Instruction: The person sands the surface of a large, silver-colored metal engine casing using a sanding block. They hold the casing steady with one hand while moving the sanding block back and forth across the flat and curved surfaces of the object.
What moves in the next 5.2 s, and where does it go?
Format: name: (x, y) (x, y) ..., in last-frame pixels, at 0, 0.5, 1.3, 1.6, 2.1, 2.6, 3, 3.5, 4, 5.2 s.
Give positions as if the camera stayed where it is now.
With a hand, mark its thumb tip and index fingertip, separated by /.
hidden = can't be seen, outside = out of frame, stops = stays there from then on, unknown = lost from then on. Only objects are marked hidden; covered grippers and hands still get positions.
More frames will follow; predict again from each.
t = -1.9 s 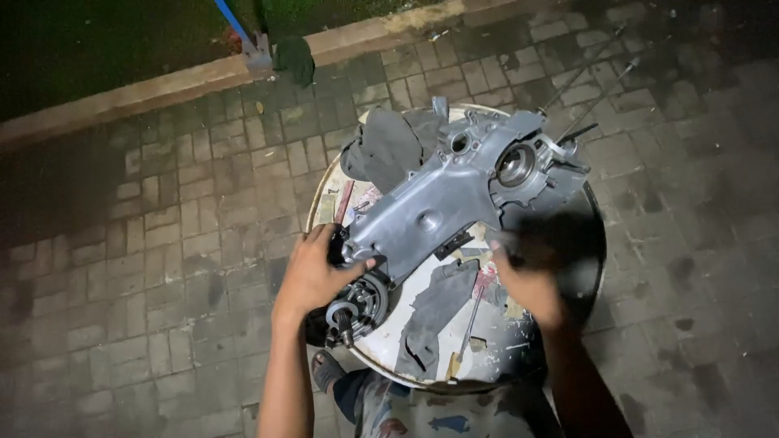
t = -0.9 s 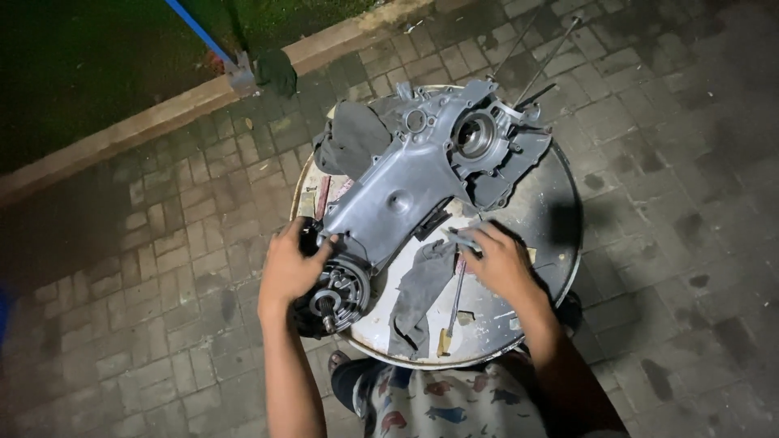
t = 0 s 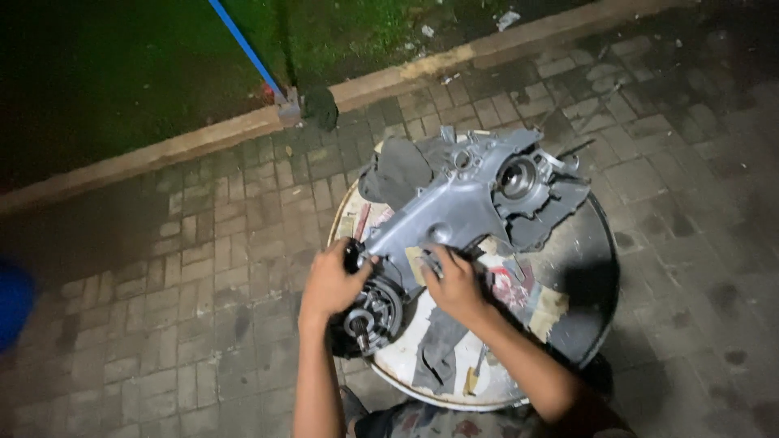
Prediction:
small folded piece of sandpaper: (421, 262) (408, 241) (424, 203) (426, 236) (444, 213) (413, 250) (419, 249) (411, 221) (406, 253) (410, 259)
right hand: (421, 261)/(421, 245) (403, 238)/(405, 237) (415, 231)/(413, 211) (413, 274)/(418, 246) (425, 243)/(426, 216) (397, 288)/(390, 268) (426, 274)/(405, 255) (418, 259)/(396, 228) (421, 287)/(393, 256) (429, 284)/(405, 263)

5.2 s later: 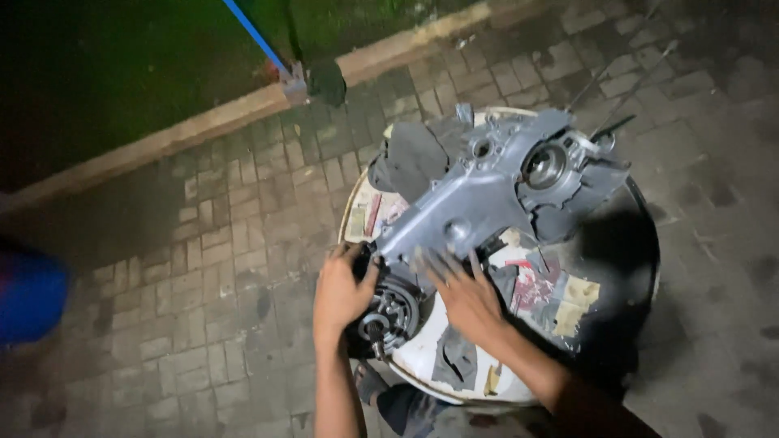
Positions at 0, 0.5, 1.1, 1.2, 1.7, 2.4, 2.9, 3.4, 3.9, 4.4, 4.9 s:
small folded piece of sandpaper: (425, 260) (411, 241) (431, 266) (428, 258) (425, 242) (446, 268) (446, 266) (444, 244) (436, 233) (459, 245) (486, 212)
narrow gray rag: (458, 354) (458, 354) (458, 354) (458, 354) (458, 354) (458, 354) (458, 354) (458, 354) (458, 354) (519, 273) (471, 302)
right hand: (446, 288)/(420, 265) (429, 274)/(400, 245) (444, 304)/(423, 272) (444, 291)/(424, 261) (444, 273)/(418, 244) (472, 315)/(446, 267) (476, 313)/(450, 267) (476, 294)/(449, 244) (449, 278)/(431, 233) (469, 292)/(459, 245) (478, 260)/(484, 213)

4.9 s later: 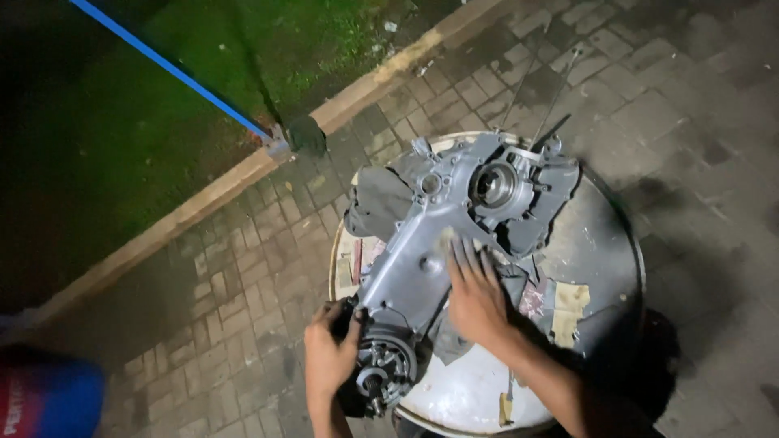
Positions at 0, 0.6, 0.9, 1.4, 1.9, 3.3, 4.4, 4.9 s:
small folded piece of sandpaper: (452, 241) (443, 259) (449, 252) (450, 241) (433, 221) (447, 230) (461, 242) (463, 251)
right hand: (458, 289)/(449, 243) (464, 312)/(443, 262) (468, 302)/(445, 253) (473, 290)/(447, 241) (450, 268)/(433, 220) (484, 275)/(451, 228) (501, 273)/(467, 241) (495, 296)/(461, 257)

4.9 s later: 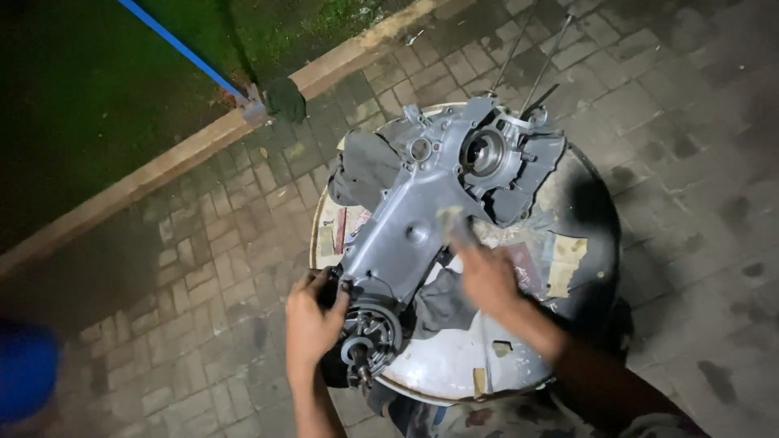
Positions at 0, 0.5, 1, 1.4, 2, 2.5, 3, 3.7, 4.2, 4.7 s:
small folded piece of sandpaper: (452, 223) (423, 231) (427, 193) (427, 198) (406, 203) (396, 214) (402, 227) (412, 197) (379, 260) (377, 260)
right hand: (481, 268)/(449, 228) (459, 273)/(421, 234) (468, 239)/(433, 192) (468, 230)/(419, 198) (428, 248)/(406, 226) (439, 249)/(394, 219) (459, 255)/(399, 234) (454, 230)/(412, 200) (422, 265)/(375, 259) (383, 271)/(370, 267)

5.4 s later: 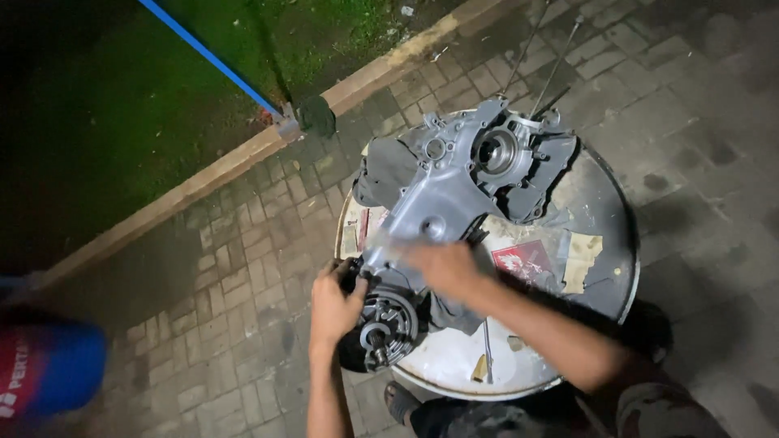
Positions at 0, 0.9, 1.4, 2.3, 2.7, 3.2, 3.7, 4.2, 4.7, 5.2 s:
small folded piece of sandpaper: (383, 242) (386, 247) (392, 250) (406, 250) (404, 240) (418, 264) (412, 236) (402, 254) (415, 215) (401, 256)
right hand: (404, 252)/(385, 252) (407, 257)/(389, 257) (415, 277)/(388, 269) (433, 281)/(403, 265) (434, 279)/(404, 254) (436, 296)/(417, 273) (416, 267)/(406, 248) (418, 283)/(403, 266) (420, 251)/(410, 225) (417, 289)/(400, 268)

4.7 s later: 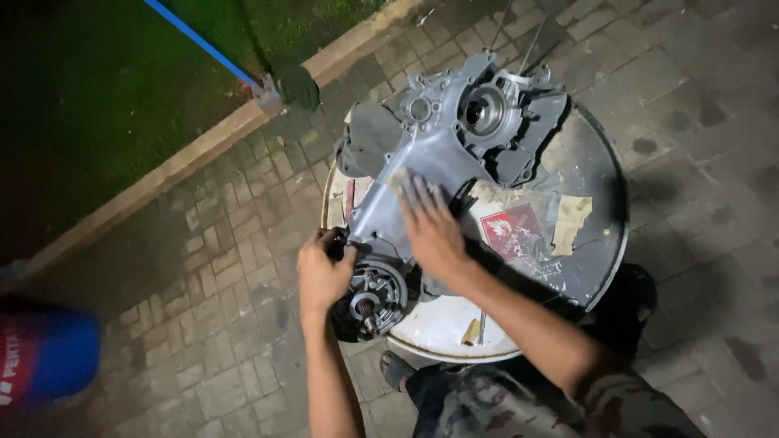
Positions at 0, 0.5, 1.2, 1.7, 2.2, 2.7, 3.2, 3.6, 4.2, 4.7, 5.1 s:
small folded piece of sandpaper: (400, 181) (388, 225) (389, 197) (377, 211) (406, 174) (391, 226) (391, 218) (378, 222) (379, 198) (374, 206) (376, 217)
right hand: (407, 219)/(396, 192) (405, 258)/(387, 237) (403, 225)/(382, 204) (401, 238)/(374, 225) (428, 198)/(402, 184) (419, 244)/(397, 234) (412, 235)/(387, 224) (407, 227)/(389, 222) (410, 215)/(383, 208) (398, 230)/(379, 218) (426, 241)/(374, 216)

